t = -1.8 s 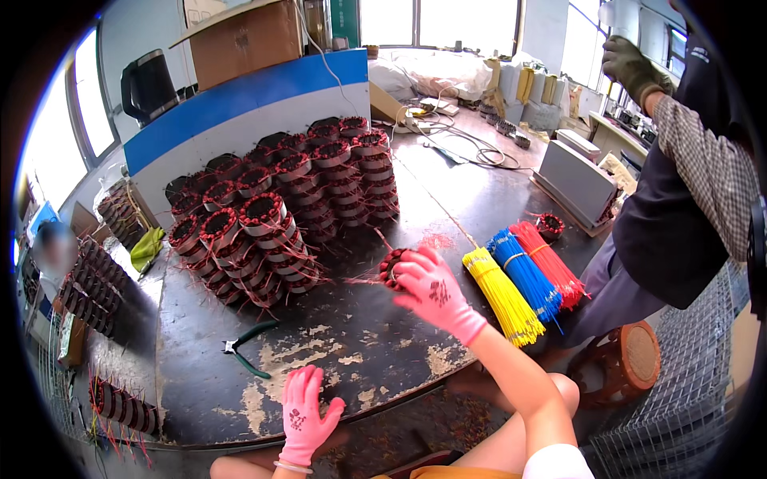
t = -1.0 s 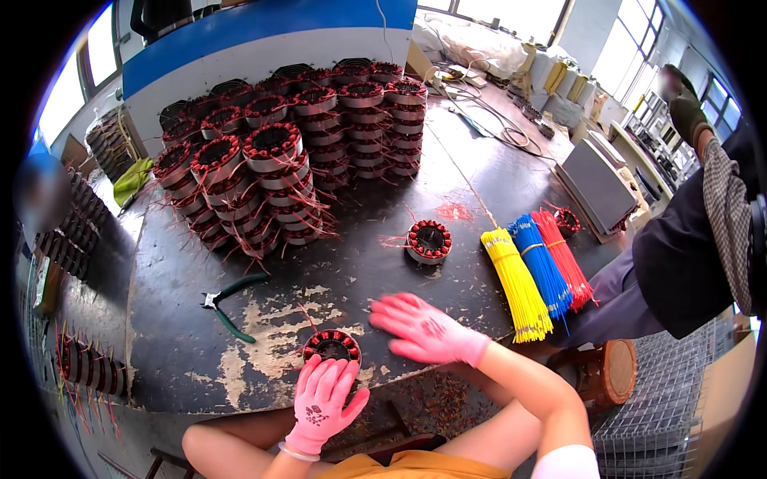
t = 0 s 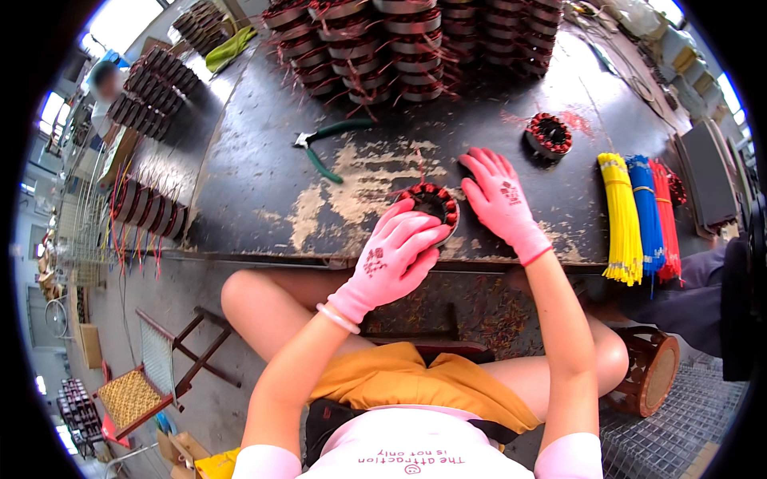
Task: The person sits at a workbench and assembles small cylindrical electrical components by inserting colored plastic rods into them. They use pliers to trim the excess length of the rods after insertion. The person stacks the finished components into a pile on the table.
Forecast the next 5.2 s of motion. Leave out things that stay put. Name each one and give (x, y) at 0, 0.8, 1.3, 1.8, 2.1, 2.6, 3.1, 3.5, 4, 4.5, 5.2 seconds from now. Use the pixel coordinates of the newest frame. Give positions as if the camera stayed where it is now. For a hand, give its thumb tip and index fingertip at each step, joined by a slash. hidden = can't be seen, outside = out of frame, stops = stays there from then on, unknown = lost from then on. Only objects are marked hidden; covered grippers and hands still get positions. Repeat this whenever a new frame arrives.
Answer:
ring stator with red copper windings: (428, 212) (441, 229) (436, 226) (434, 236) (448, 232) (432, 240) (436, 243) (435, 242) (423, 244) stops
yellow sleeve rod: hidden hidden hidden (631, 307) (365, 212) (423, 205) (426, 190) (403, 231) (354, 249) stops
left hand: (430, 251)/(446, 231) (420, 266)/(426, 253) (436, 262)/(445, 232) (411, 276)/(433, 248) (453, 284)/(475, 282) (412, 216)/(424, 204) (420, 207)/(428, 192) (431, 218)/(439, 204) (432, 213)/(438, 200) (422, 213)/(431, 198) (437, 221)/(450, 203)
right hand: (466, 182)/(465, 156) (596, 259)/(588, 272) (629, 267)/(616, 282) (634, 331)/(618, 345) (464, 321)/(474, 324) (464, 272)/(471, 265) (446, 216)/(449, 207) (478, 195)/(476, 199) (447, 269)/(456, 264) (432, 222)/(439, 228) (458, 221)/(451, 218)

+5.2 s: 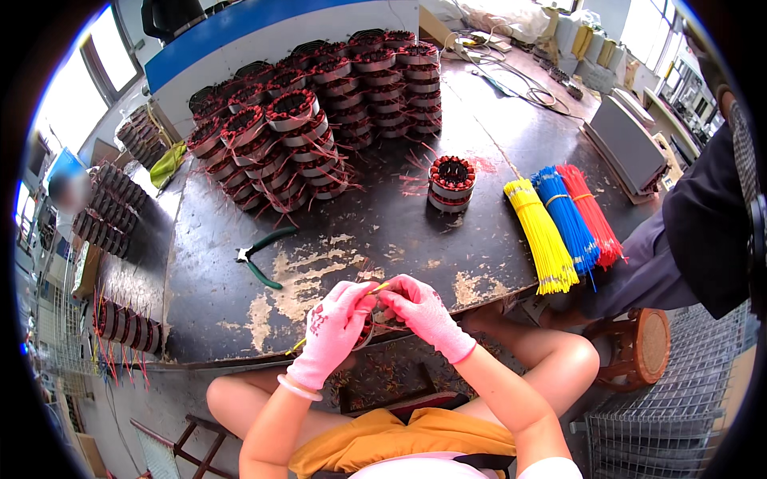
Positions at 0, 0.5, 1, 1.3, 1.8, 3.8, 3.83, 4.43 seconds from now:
yellow sleeve rod: (304, 341) (306, 334) (307, 328) (310, 328) stops
left hand: (365, 302)/(371, 284) (372, 306)/(373, 294) (379, 310)/(378, 303) (383, 314)/(380, 305) (380, 315)/(382, 308) (385, 321)/(386, 315) stops
right hand: (386, 295)/(380, 294) (395, 321)/(394, 312) (394, 298)/(391, 293) (391, 295)/(390, 294) (395, 312)/(389, 291) (395, 308)/(398, 318) (397, 311)/(401, 314) (401, 319)/(404, 307)

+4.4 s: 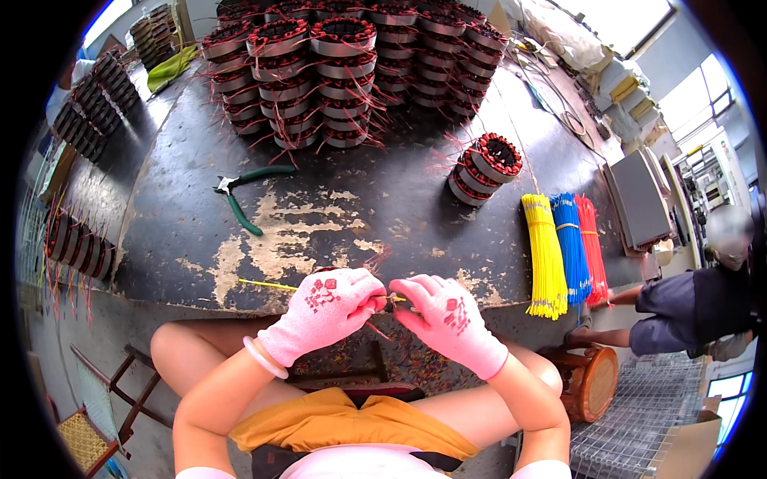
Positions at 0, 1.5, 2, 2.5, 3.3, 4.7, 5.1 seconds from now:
ring stator with red copper windings: (337, 293) (335, 294) (338, 294) hidden hidden (360, 302) (345, 306)
blue sleeve rod: hidden hidden hidden hidden hidden (550, 290) (351, 284)
left hand: (374, 304)/(376, 296) (368, 306)/(373, 299) (369, 306)/(372, 300) (369, 303)/(375, 285) (342, 369)/(350, 358) (388, 354)/(385, 330) (340, 294)/(349, 271)
right hand: (393, 304)/(397, 291) (391, 314)/(391, 298) (399, 305)/(403, 291) (385, 298)/(397, 272) (447, 297)/(448, 288) (538, 353)/(537, 360) (383, 300)/(387, 283)

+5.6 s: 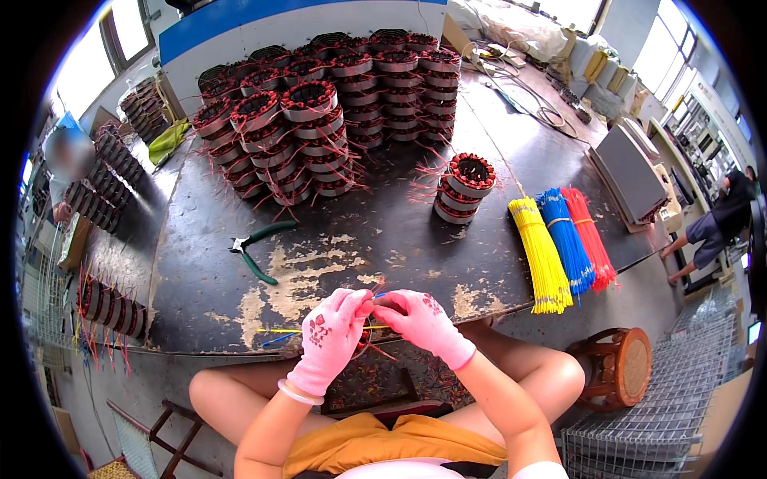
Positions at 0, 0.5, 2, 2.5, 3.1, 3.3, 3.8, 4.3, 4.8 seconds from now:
left hand: (360, 310)/(365, 295) (369, 313)/(369, 299) (384, 324)/(376, 313) (384, 325)/(381, 313) (383, 323)/(383, 315) (384, 326)/(385, 317) stops
right hand: (377, 311)/(379, 306) (387, 320)/(384, 312) (390, 304)/(388, 302) (392, 307)/(392, 297) (404, 321)/(390, 303) (400, 324)/(399, 326) (395, 318)/(395, 318) stops

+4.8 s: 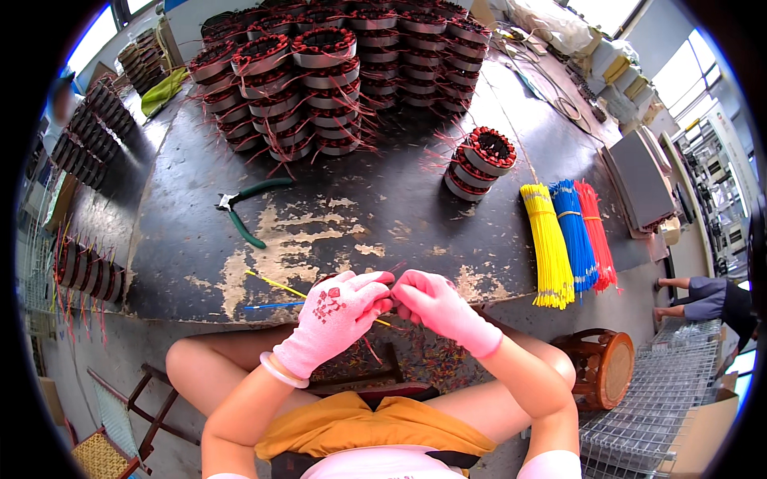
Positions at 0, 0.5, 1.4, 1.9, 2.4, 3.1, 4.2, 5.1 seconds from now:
blue sleeve rod: (290, 304) (290, 303) (284, 301) (283, 299) (286, 301) (271, 313) stops
left hand: (383, 306)/(384, 295) (380, 306)/(382, 295) (367, 305)/(374, 296) (374, 304)/(377, 292) (376, 311)/(378, 298) (367, 289)/(372, 266) (374, 291)/(375, 266) (344, 288)/(352, 267)
right hand: (395, 292)/(393, 297) (399, 295)/(395, 310) (400, 309)/(400, 285) (397, 302)/(401, 286) (396, 297)/(391, 316) (390, 297)/(410, 296) (422, 387)/(416, 368) (604, 283)/(603, 296)

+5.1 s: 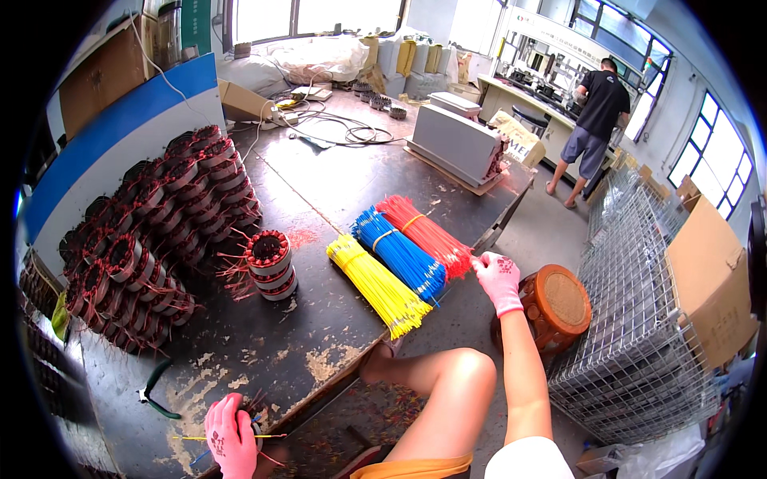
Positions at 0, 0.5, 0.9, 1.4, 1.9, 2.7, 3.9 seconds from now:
red sleeve rod: hidden (324, 323) (181, 458) (213, 449) (207, 445) (213, 443) (217, 410)
left hand: (242, 418)/(237, 400) (253, 425)/(223, 407) (222, 430)/(216, 418) (241, 409)/(233, 396) (254, 416)/(249, 407) (266, 414)/(259, 410) (276, 390)/(268, 388)
right hand: (471, 259)/(481, 268) (354, 395)/(374, 397) (282, 403)/(279, 395) (260, 404)/(256, 398) (265, 403)/(253, 397) (259, 396)/(260, 398) (282, 386)/(274, 380)

